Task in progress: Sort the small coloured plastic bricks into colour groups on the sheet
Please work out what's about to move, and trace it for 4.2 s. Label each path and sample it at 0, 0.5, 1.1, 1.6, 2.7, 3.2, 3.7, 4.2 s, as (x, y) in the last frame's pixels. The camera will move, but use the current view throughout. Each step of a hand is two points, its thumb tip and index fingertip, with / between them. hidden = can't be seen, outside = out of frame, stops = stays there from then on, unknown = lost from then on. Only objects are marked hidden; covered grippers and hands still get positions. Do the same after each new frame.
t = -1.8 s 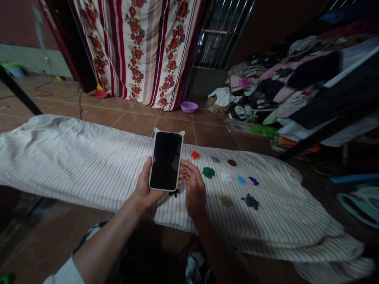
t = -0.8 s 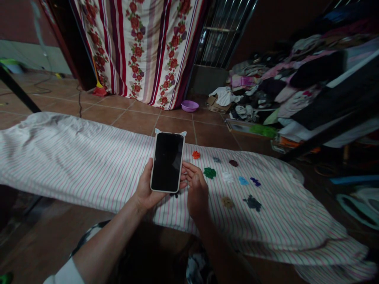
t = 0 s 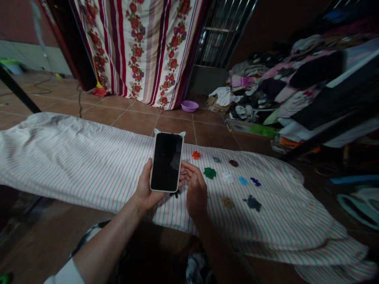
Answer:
smartphone in white cat-ear case: (166, 162) (167, 161) (165, 161) (164, 162) (165, 161) (157, 161) (149, 161) (154, 163)
left hand: (153, 158)/(177, 162) (152, 158)/(177, 163) (151, 157)/(176, 163) (150, 157)/(175, 163) (152, 157)/(177, 163) (145, 158)/(167, 162) (137, 158)/(159, 159) (142, 159)/(165, 163)
right hand: (194, 173)/(180, 165) (193, 173)/(181, 164) (192, 173)/(179, 165) (191, 174)/(179, 164) (193, 173)/(181, 163) (182, 171)/(170, 162) (169, 193)/(163, 180) (176, 176)/(172, 172)

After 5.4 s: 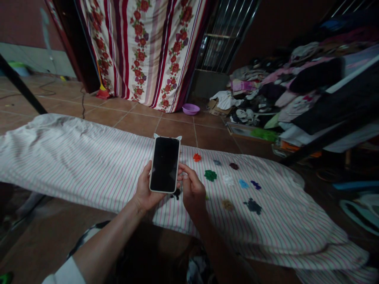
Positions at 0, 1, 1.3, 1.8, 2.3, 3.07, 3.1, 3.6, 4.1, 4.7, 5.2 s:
smartphone in white cat-ear case: (165, 165) (165, 164) (165, 166) (166, 176) (154, 209) (154, 237) (154, 240) (157, 251) (149, 262) (148, 266) (144, 279)
left hand: (153, 161)/(174, 164) (153, 160)/(175, 164) (154, 162)/(174, 164) (152, 171)/(173, 171) (134, 200)/(167, 197) (128, 228)/(173, 221) (128, 229)/(173, 223) (126, 243)/(174, 227) (119, 254)/(167, 236) (117, 257)/(165, 243) (116, 266)/(170, 256)
right hand: (186, 176)/(178, 165) (185, 173)/(178, 164) (195, 172)/(188, 160) (189, 205)/(168, 197) outside/(148, 265) unknown

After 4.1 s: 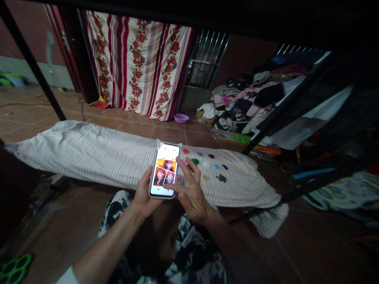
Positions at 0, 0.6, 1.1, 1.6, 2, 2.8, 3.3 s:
smartphone in white cat-ear case: (165, 170) (164, 172) (163, 178) (163, 177) (160, 175) (154, 167) (154, 166)
left hand: (154, 166)/(171, 164) (153, 167)/(170, 166) (153, 171)/(172, 173) (153, 171)/(173, 173) (150, 171)/(168, 172) (145, 165)/(160, 165) (145, 163)/(160, 163)
right hand: (180, 195)/(163, 187) (177, 199)/(161, 190) (245, 141)/(250, 125) (221, 164)/(212, 147) (214, 178)/(203, 163) (212, 198)/(209, 193) (213, 198)/(209, 196)

